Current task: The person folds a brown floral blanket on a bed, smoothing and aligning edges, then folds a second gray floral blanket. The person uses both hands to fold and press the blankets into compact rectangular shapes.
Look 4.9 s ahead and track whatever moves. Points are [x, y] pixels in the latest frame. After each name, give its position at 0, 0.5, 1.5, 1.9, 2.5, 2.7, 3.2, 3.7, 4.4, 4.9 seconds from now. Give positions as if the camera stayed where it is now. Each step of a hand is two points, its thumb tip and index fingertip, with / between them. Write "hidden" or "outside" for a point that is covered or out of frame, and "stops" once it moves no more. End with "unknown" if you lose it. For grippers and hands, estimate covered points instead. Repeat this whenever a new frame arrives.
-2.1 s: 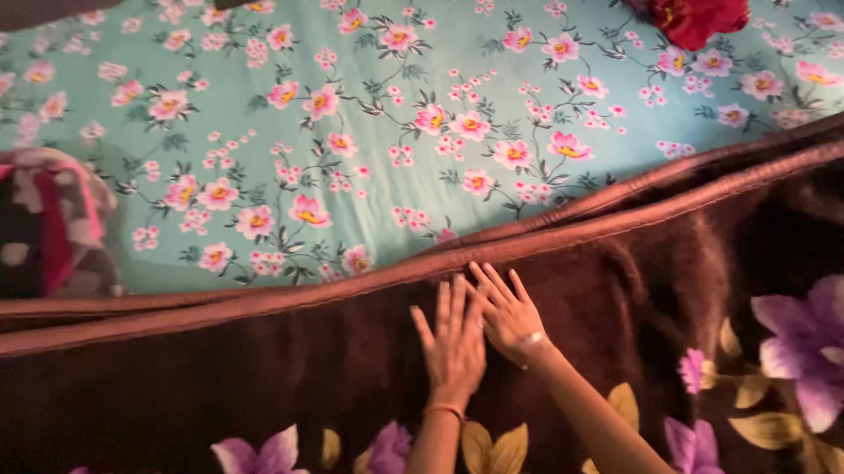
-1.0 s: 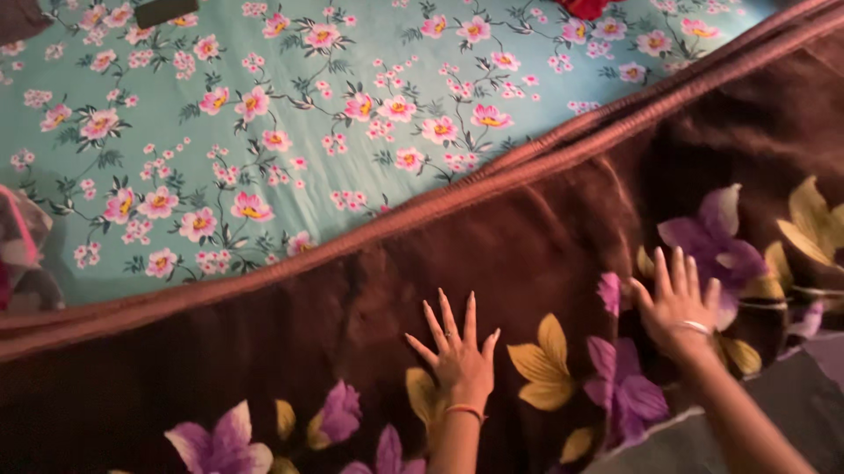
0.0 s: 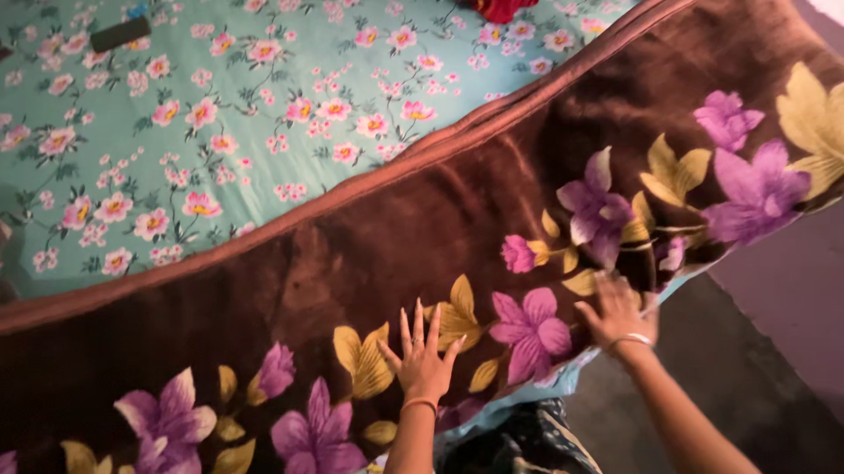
brown floral blanket: [396, 296] [435, 257] [508, 189] [507, 196] [595, 149] [608, 132] [611, 136] [640, 92] [592, 133] [596, 126]
left hand: [460, 340]/[436, 305] [554, 281]/[530, 239] [601, 225]/[576, 184] [599, 175]/[576, 133] [718, 93]/[673, 66] [728, 89]/[677, 62] [752, 79]/[725, 42] [740, 35]/outside [660, 21]/[641, 22] [674, 15]/[650, 21]
right hand: [579, 305]/[599, 267] [594, 247]/[602, 206] [697, 124]/[710, 94] [725, 113]/[743, 77] [735, 57]/[748, 20] [738, 43]/[746, 14] [718, 34]/[703, 21] [782, 77]/[780, 61] [706, 20]/[735, 6] [755, 10]/[731, 28]

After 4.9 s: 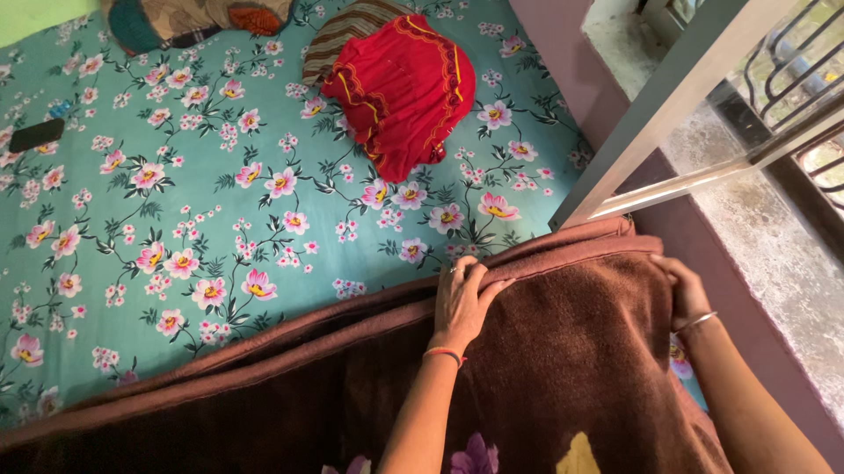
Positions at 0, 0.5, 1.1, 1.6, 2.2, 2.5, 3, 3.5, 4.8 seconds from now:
brown floral blanket: [396, 395] [426, 405] [426, 419] [423, 453] outside [447, 422] [426, 416] outside outside
left hand: [504, 282]/[486, 272] [577, 321]/[515, 287] [597, 413]/[589, 373] [575, 407]/[558, 334] outside/[485, 457] [558, 318]/[543, 271] outside/[641, 411] [577, 473]/[516, 398] outside
right hand: [659, 256]/[638, 259] [692, 318]/[688, 268] [626, 381]/[621, 307] [646, 423]/[627, 364] [695, 379]/[672, 342] [682, 386]/[683, 364] [695, 393]/[715, 371] outside outside

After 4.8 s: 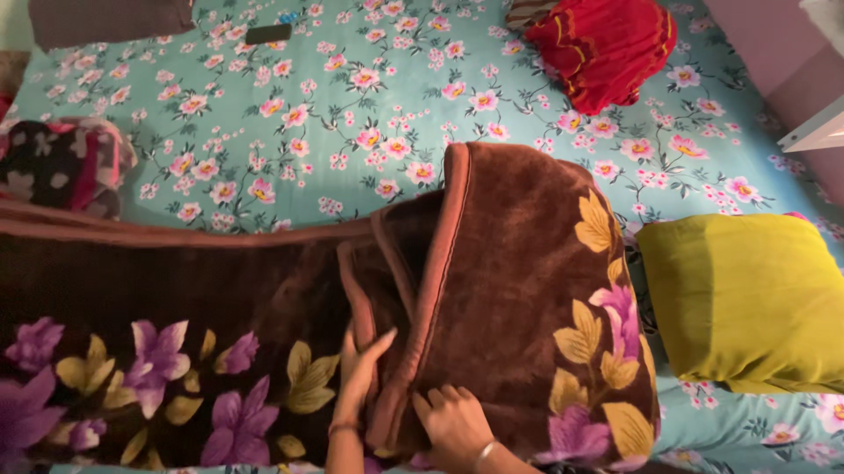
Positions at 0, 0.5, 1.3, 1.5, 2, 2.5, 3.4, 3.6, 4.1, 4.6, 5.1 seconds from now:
brown floral blanket: [369, 336] [388, 317] [361, 318] [358, 324] [355, 307] [367, 272] [371, 258] [367, 266] [356, 295] [345, 321] [339, 331]
left hand: [390, 332]/[367, 311] [475, 189]/[445, 197] [391, 203]/[372, 213] [386, 193]/[367, 197] [476, 215]/[459, 181] [473, 221]/[448, 178] [481, 183]/[473, 160] [470, 190]/[444, 159] [489, 242]/[479, 203] [435, 298]/[401, 263] [431, 307]/[409, 274]
right hand: [432, 453]/[421, 398] [535, 431]/[517, 408] [569, 464]/[549, 430] [577, 429]/[578, 383] [442, 350]/[462, 293] [486, 222]/[500, 186] [494, 198]/[494, 176] [542, 216]/[534, 195] [498, 244]/[505, 211] [545, 283]/[579, 251] [613, 328]/[642, 309]

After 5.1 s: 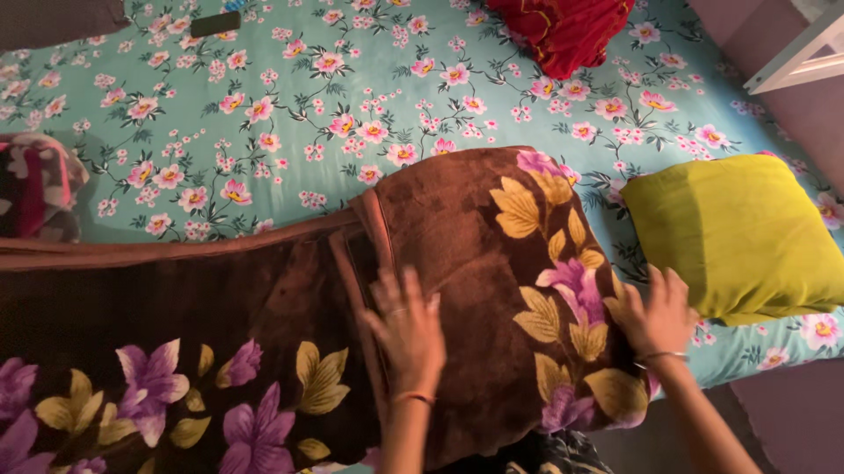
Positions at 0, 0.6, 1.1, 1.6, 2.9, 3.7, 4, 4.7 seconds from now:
brown floral blanket: [350, 336] [350, 352] [349, 345] [358, 354] [353, 357] [362, 339] [360, 339] [351, 324]
left hand: [441, 297]/[414, 268] [498, 376]/[477, 328] [474, 367]/[435, 321] [498, 458]/[489, 385] [513, 444]/[484, 360] [515, 411]/[484, 336] [531, 316]/[517, 257] [457, 264]/[447, 232]
right hand: [619, 291]/[642, 269] [552, 362]/[588, 314] [626, 349]/[651, 336] [515, 430]/[489, 380] [487, 417]/[487, 370] [527, 320]/[549, 288] [419, 430]/[407, 388] [418, 320]/[412, 280]

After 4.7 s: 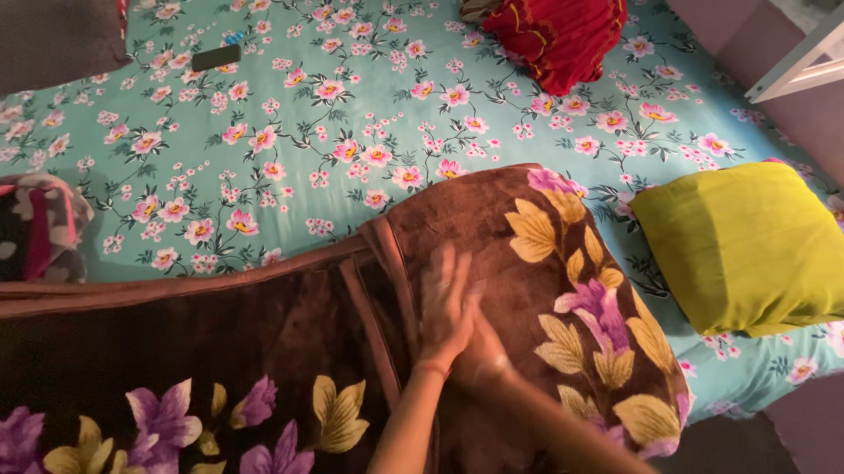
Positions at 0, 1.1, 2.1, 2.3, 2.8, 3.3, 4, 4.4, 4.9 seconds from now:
brown floral blanket: [369, 355] [371, 337] [375, 386] [374, 388] [375, 387] [384, 386] [396, 375] [425, 370] [517, 331]
left hand: [476, 289]/[463, 256] [428, 284]/[394, 266] [524, 348]/[504, 308] [525, 383]/[522, 343] [523, 388]/[514, 348] [524, 384]/[513, 343] [578, 387]/[521, 331] [601, 367]/[586, 317] [732, 321]/[712, 262]
right hand: [437, 347]/[428, 306] [552, 213]/[567, 193] [550, 349]/[582, 319] [530, 379]/[543, 338] [562, 381]/[598, 336] [660, 367]/[679, 361] [663, 363]/[634, 350] [677, 337]/[652, 327] outside/[819, 306]

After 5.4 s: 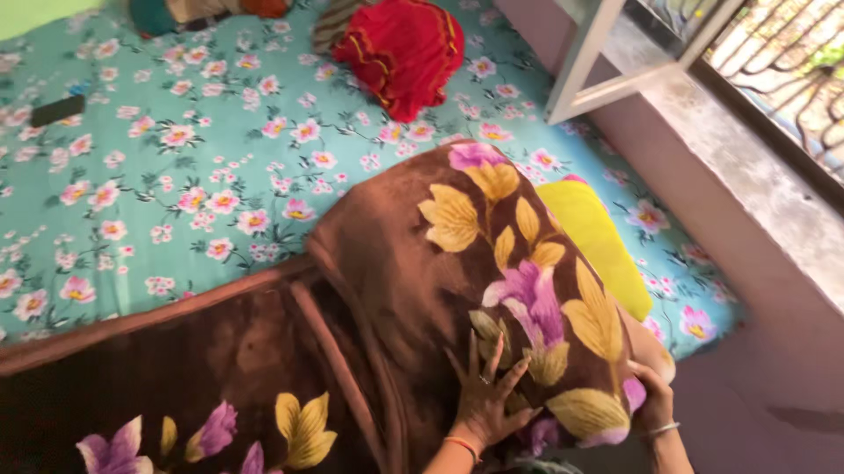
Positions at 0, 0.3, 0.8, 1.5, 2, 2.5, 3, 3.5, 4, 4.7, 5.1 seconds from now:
brown floral blanket: [382, 349] [391, 350] [383, 340] [372, 341] [365, 356] [290, 385] [203, 427] [134, 459] outside [63, 459] [55, 461]
left hand: [538, 402]/[531, 347] [537, 407]/[524, 343] [477, 245]/[449, 211] [472, 252]/[425, 220] [450, 251]/[397, 232] [352, 284]/[323, 275] [255, 342]/[283, 342] [168, 389]/[213, 382] [146, 311]/[99, 278] [152, 338]/[103, 298] [168, 347]/[121, 309]
right hand: [625, 357]/[619, 344] [654, 364]/[634, 361] [485, 252]/[487, 211] [590, 260]/[570, 273] [577, 257]/[570, 259] [495, 312]/[486, 273] [232, 428]/[236, 351] outside/[92, 439] outside [183, 355]/[196, 295] [202, 363]/[211, 312]

